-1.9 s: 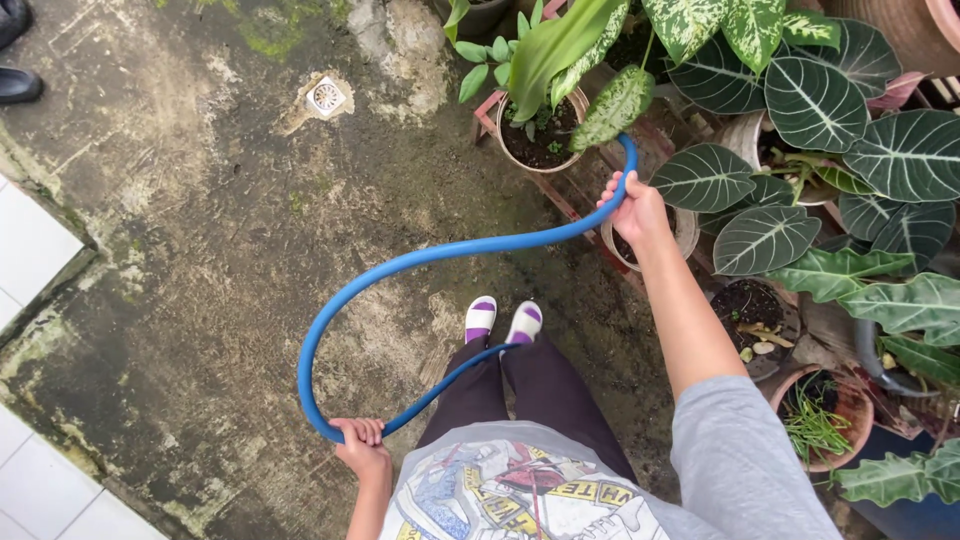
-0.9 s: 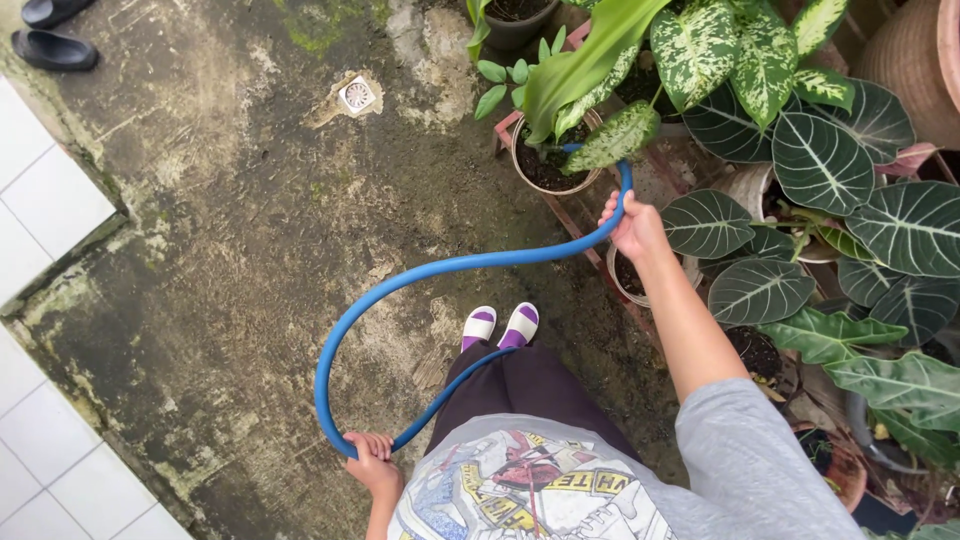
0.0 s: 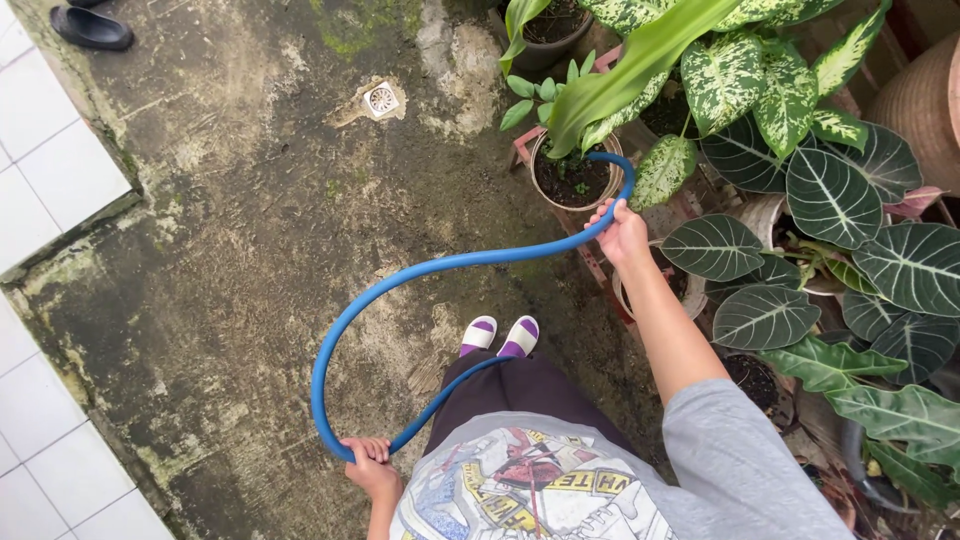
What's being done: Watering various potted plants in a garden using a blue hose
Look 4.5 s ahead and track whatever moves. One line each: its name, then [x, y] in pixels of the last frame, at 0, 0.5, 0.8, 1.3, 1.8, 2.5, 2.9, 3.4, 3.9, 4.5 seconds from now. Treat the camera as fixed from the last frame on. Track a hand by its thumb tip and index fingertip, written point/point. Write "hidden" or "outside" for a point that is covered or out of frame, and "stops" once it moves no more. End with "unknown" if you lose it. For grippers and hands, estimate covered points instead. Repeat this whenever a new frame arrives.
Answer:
blue garden hose: [423, 268] [425, 266] [434, 265] [431, 265] [429, 279] [429, 285] [426, 266] [576, 368] [635, 379] [648, 328]
left hand: [344, 434]/[373, 458] [346, 432]/[373, 457] [350, 430]/[373, 456] [349, 431]/[371, 458] [344, 437]/[368, 463] [339, 437]/[362, 464] [327, 424]/[352, 450] [378, 332]/[381, 360] [405, 313]/[406, 347] [390, 319]/[402, 350]
right hand: [621, 198]/[608, 201] [629, 189]/[613, 190] [644, 186]/[630, 188] [636, 196]/[624, 198] [630, 222]/[618, 224] [637, 231]/[626, 232] [636, 236]/[624, 235] [875, 432]/[850, 420] outside outside

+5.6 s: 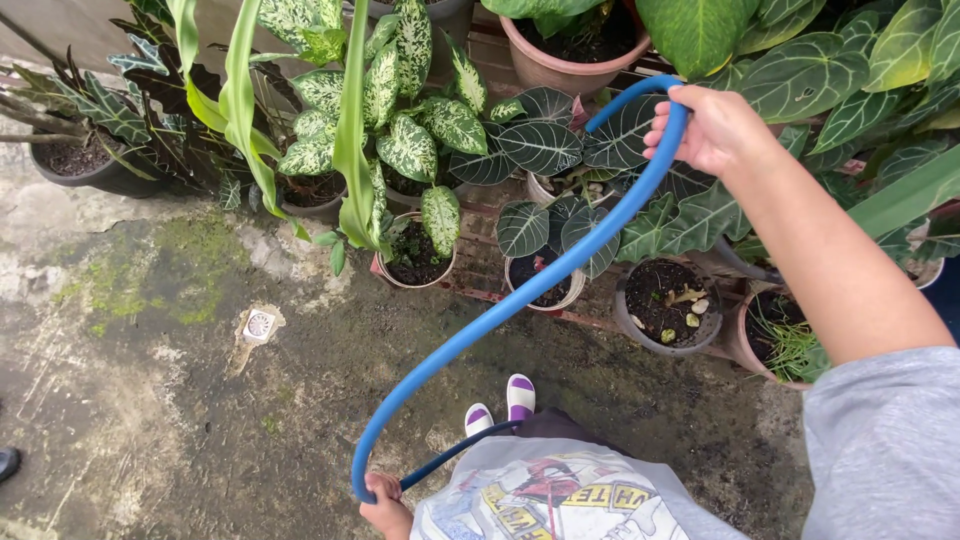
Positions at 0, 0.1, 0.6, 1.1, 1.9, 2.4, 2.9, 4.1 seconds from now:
blue garden hose: [518, 300] [533, 305] [569, 398] [621, 410] [831, 526] [859, 497] [893, 517] [773, 381]
left hand: [368, 469]/[389, 494] [382, 468]/[399, 495] [347, 424]/[355, 455] [334, 311]/[367, 336] [429, 317]/[438, 370] [463, 356]/[450, 395] [512, 357]/[496, 399] [468, 409]/[445, 410]
right hand: [673, 91]/[658, 109] [690, 88]/[675, 108] [806, 255]/[781, 264] [936, 447]/[933, 450] outside outside outside outside

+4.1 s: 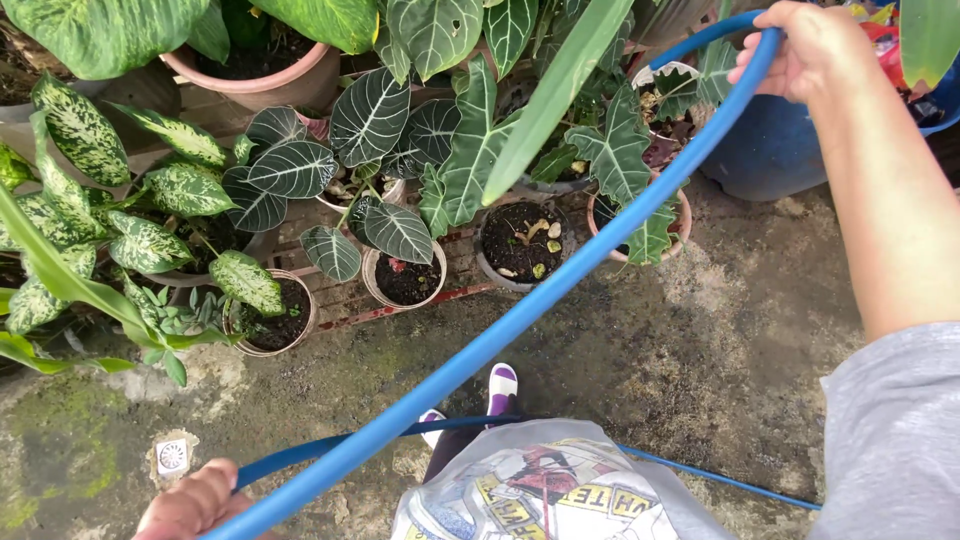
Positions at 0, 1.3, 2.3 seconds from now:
blue garden hose: [518, 320] [431, 309] [430, 336]
left hand: [248, 501]/[212, 522] [96, 531]/outside outside/[122, 531]
right hand: [757, 18]/[750, 38] [661, 55]/[651, 60] [737, 37]/[722, 48]

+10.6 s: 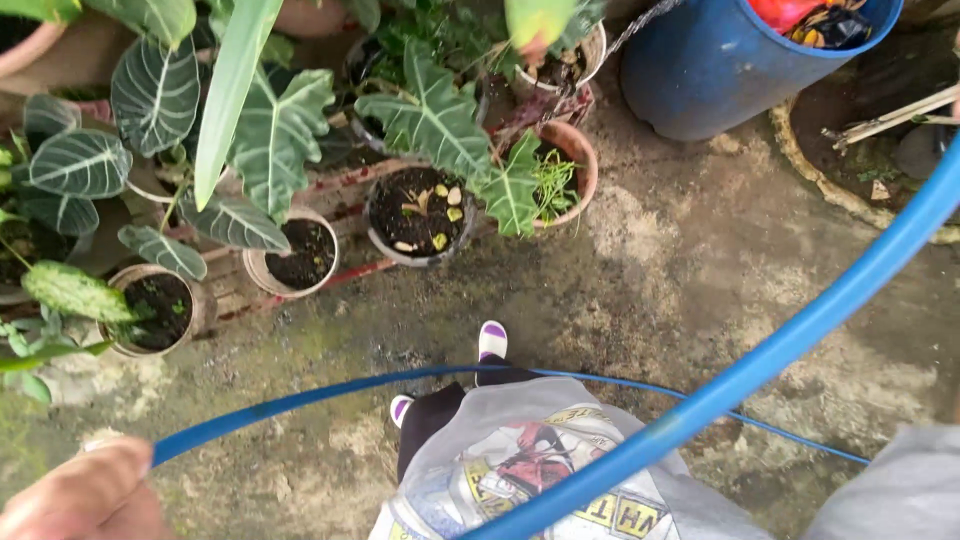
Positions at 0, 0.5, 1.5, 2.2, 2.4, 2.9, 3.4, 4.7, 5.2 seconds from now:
blue garden hose: [705, 405] outside outside outside outside outside outside outside outside
left hand: [123, 431]/[141, 477] outside outside outside outside outside outside outside outside
right hand: [947, 20]/[929, 18] [601, 291]/[607, 272] [215, 338]/[214, 330] [41, 440]/[41, 427] [49, 424]/[48, 419] [64, 408]/[64, 417] outside outside outside

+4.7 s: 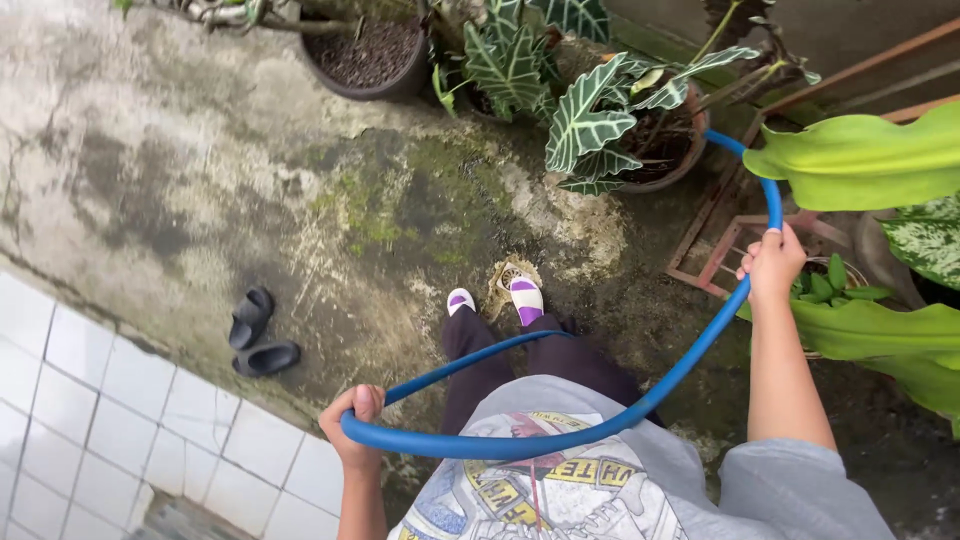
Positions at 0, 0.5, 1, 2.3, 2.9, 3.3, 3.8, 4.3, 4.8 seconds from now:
blue garden hose: [600, 430] [586, 429] [595, 444] [603, 455] [614, 446] [613, 445] [620, 438] [630, 451] [564, 412]
left hand: [364, 388]/[366, 422] [366, 337]/[359, 377] [394, 327]/[373, 360] [408, 337]/[386, 371] [398, 344]/[380, 379] [396, 343]/[379, 380] [394, 343]/[380, 381] [396, 335]/[384, 370] [313, 301]/[313, 338]
right hand: [775, 230]/[763, 228] [774, 239]/[778, 225] [799, 272]/[810, 258] [808, 288]/[822, 276] [814, 271]/[822, 255] [814, 250]/[819, 228] [814, 251]/[803, 237] [765, 265]/[770, 246] [732, 165]/[740, 130]

